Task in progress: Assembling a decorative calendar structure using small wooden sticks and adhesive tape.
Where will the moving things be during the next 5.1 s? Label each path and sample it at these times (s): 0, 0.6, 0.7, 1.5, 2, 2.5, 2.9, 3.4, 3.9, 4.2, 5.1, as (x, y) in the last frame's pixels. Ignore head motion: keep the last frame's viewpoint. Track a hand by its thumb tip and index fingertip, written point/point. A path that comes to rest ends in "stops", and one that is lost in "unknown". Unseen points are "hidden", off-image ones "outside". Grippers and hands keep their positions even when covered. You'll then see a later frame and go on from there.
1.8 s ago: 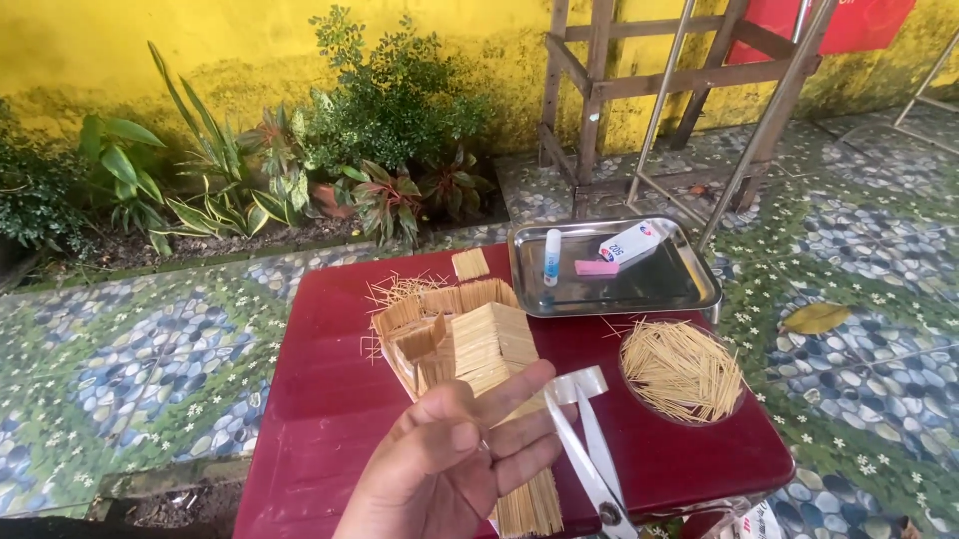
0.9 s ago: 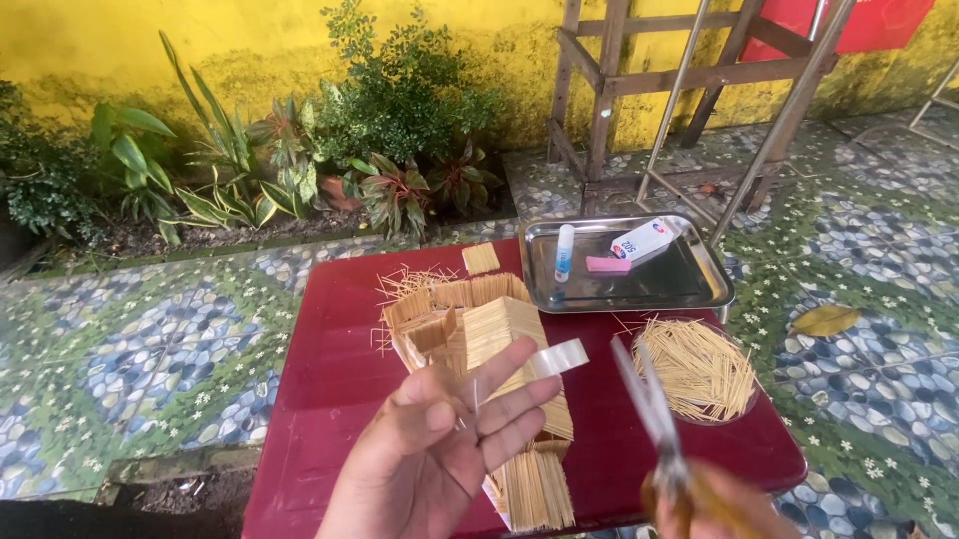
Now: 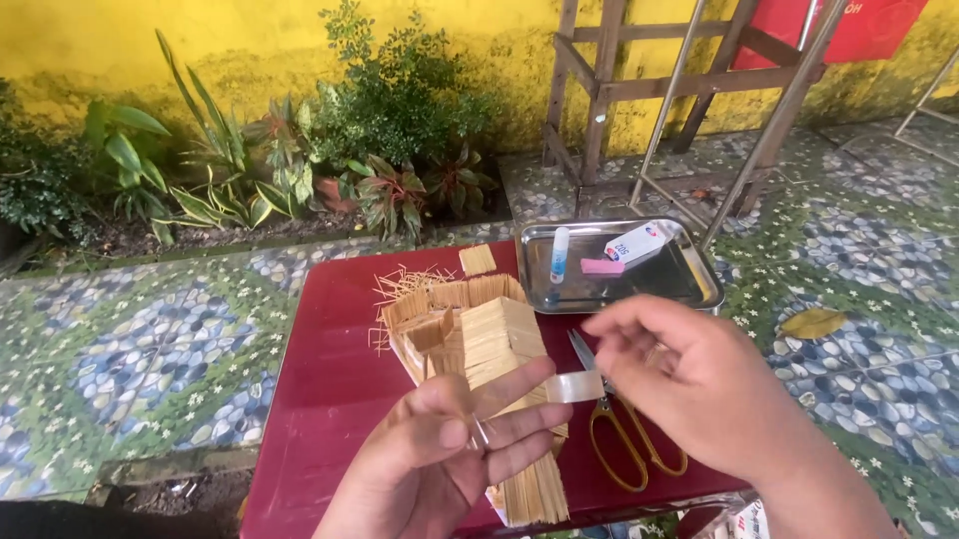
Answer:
roll of clear tape: (578, 386) (613, 364) (607, 367) (613, 359) stops
strip of clear tape: (479, 425) (508, 406) (509, 405) (517, 452) (526, 456) (529, 465) (529, 457) (539, 381) (568, 363) (566, 362) (557, 372)
left hand: (470, 422)/(445, 439) (493, 430)/(480, 434) (495, 428)/(483, 432) (517, 468)/(511, 463) (524, 468)/(520, 464) (527, 485)/(526, 474) (526, 474)/(515, 468) (508, 386)/(512, 403) (552, 355)/(538, 385) (549, 362)/(526, 370) (548, 364)/(527, 362)
right hand: (605, 364)/(585, 345) (605, 385)/(603, 371) (603, 385)/(604, 374) (541, 417)/(532, 426) (545, 413)/(543, 423) (540, 434)/(536, 435) (543, 417)/(541, 429) (575, 376)/(572, 386) (585, 365)/(586, 374) (584, 370)/(588, 379) (567, 376)/(565, 388)

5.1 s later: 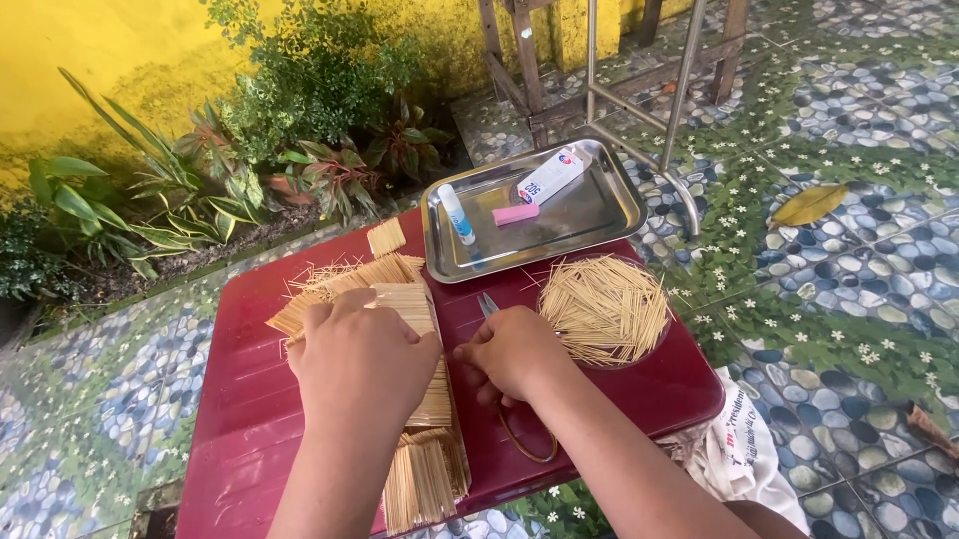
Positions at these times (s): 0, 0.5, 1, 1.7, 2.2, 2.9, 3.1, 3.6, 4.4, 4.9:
left hand: (426, 348)/(412, 347) (427, 346)/(413, 344) (429, 349)/(414, 349) (427, 351)/(412, 351) (428, 351)/(412, 350) (428, 351)/(414, 350) (425, 353)/(413, 351) (426, 353)/(411, 352) (412, 348)/(414, 366) (410, 350)/(409, 377)
right hand: (461, 352)/(468, 362) (465, 352)/(472, 358) (464, 358)/(471, 364) (460, 355)/(465, 371) (463, 363)/(463, 366) (458, 364)/(452, 362) (456, 363)/(455, 356) (453, 363)/(451, 355) (478, 444)/(436, 352) (475, 440)/(437, 350)

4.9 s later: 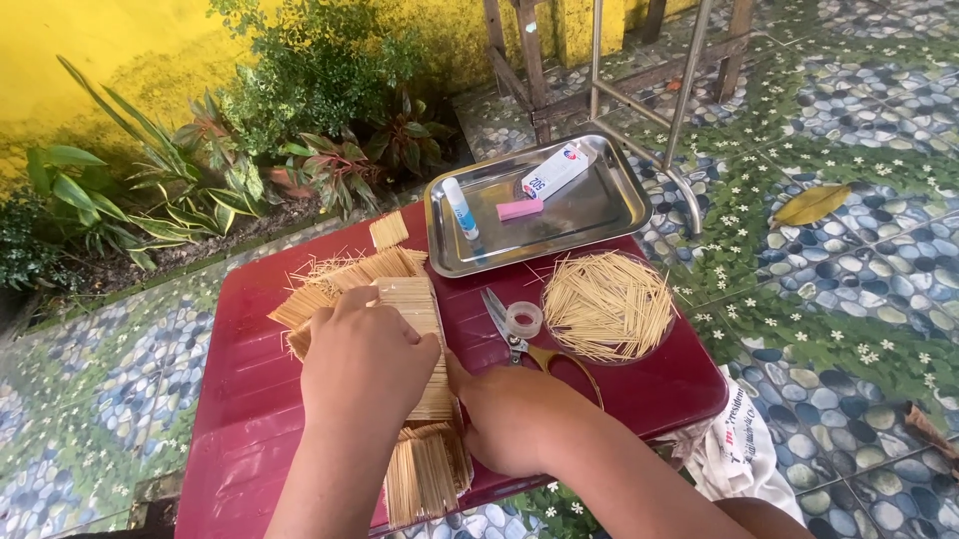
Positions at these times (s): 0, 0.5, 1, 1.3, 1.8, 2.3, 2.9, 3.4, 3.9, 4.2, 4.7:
left hand: (412, 345)/(411, 372) (410, 347)/(406, 370) (417, 347)/(412, 378) (417, 345)/(408, 379) (408, 352)/(393, 386) (414, 345)/(392, 383) (414, 347)/(402, 383) (412, 348)/(392, 381) (420, 351)/(389, 360) (407, 345)/(376, 317) (420, 342)/(373, 299)
right hand: (477, 436)/(440, 345) (479, 436)/(436, 343) (474, 406)/(454, 330) (478, 370)/(452, 333) (459, 361)/(426, 345) (463, 363)/(430, 349) (457, 368)/(425, 352) (452, 368)/(421, 351) (452, 367)/(422, 351) (459, 368)/(428, 351) (459, 364)/(429, 354)

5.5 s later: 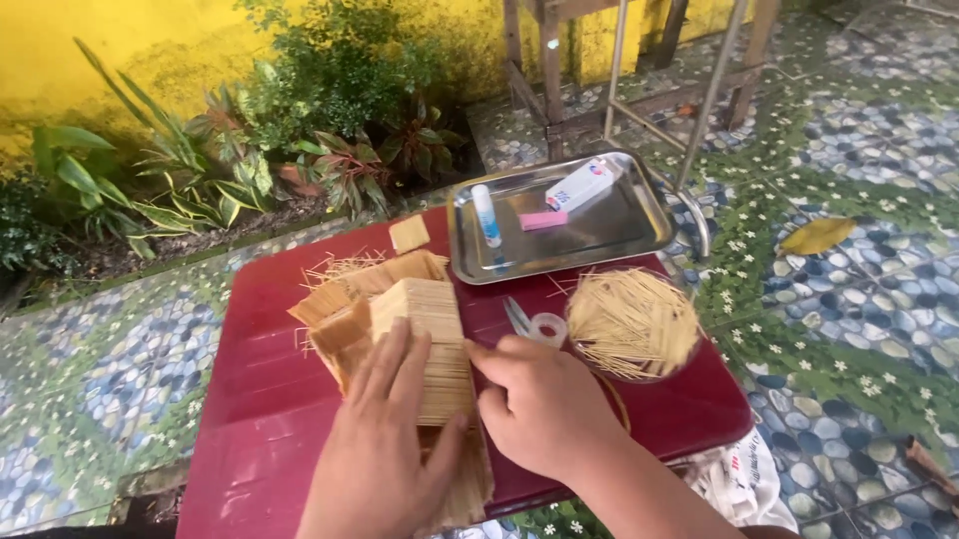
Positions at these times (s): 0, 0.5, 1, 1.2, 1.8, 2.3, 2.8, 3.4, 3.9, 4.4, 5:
left hand: (466, 412)/(419, 328) (466, 413)/(398, 333) stops
right hand: (492, 386)/(465, 344) (486, 400)/(458, 348) (488, 397)/(461, 345) (488, 397)/(462, 347) (488, 397)/(461, 348) (499, 390)/(461, 349) (507, 407)/(450, 364) (505, 402)/(451, 380) (506, 398)/(454, 361) (509, 410)/(452, 360) (503, 408)/(446, 354)

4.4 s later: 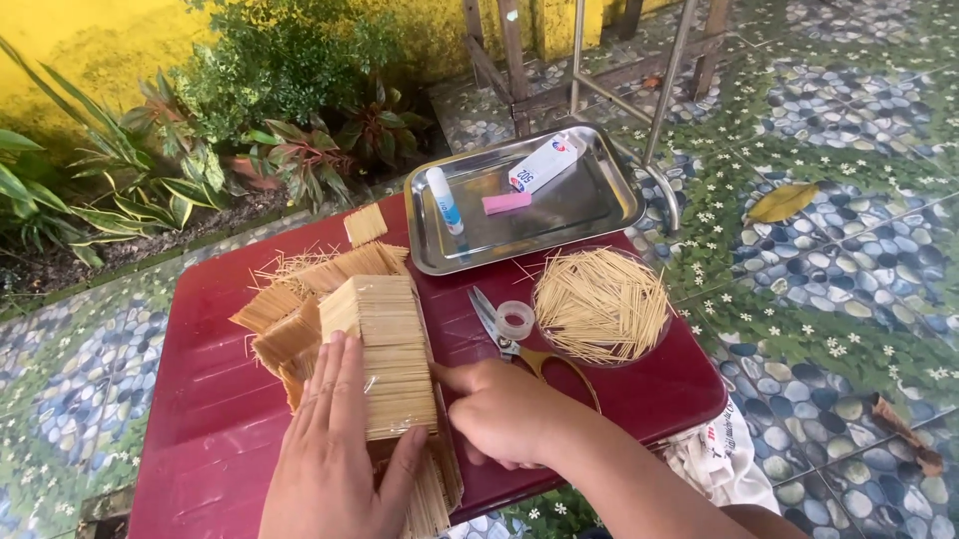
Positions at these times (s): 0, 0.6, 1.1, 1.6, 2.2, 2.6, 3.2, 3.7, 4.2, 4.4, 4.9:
left hand: (425, 425)/(350, 336) (426, 423)/(351, 337) (428, 422)/(354, 335) (428, 420)/(353, 336) (429, 421)/(354, 335) (429, 422)/(354, 335) (429, 421)/(352, 335) (427, 422)/(352, 336) (428, 420)/(351, 335) (420, 423)/(339, 328) (251, 409)/(255, 347)
right hand: (471, 411)/(412, 360) (465, 410)/(404, 355) (462, 408)/(398, 375) (461, 411)/(406, 404) (458, 408)/(404, 392) (437, 338)/(447, 334) (459, 331)/(446, 340) (464, 332)/(449, 340) (448, 332)/(459, 346) (473, 299)/(473, 303) (545, 259)/(522, 239)

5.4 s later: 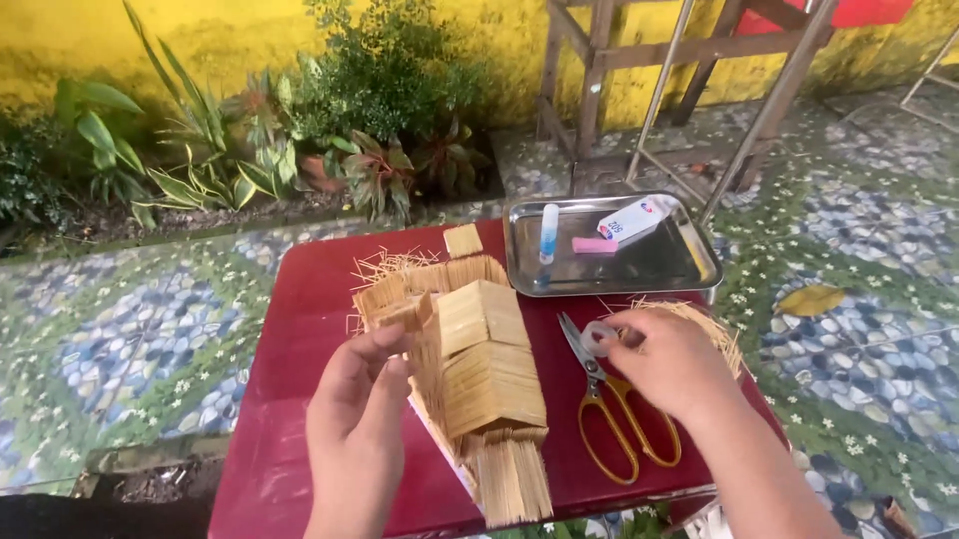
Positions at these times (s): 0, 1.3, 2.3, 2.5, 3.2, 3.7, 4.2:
roll of clear tape: (599, 338) (548, 407) (539, 425) (534, 431) (539, 439) (539, 443) (544, 447)
left hand: (396, 366)/(403, 335) (515, 426)/(507, 382) (524, 437)/(520, 412) (527, 436)/(524, 410) (532, 438)/(523, 416) (534, 440)/(526, 419) (541, 444)/(529, 421)
right hand: (607, 341)/(602, 328) (554, 405)/(550, 429) (559, 428)/(533, 420) (551, 427)/(531, 428) (548, 437)/(543, 442) (555, 455)/(552, 446) (557, 455)/(556, 452)

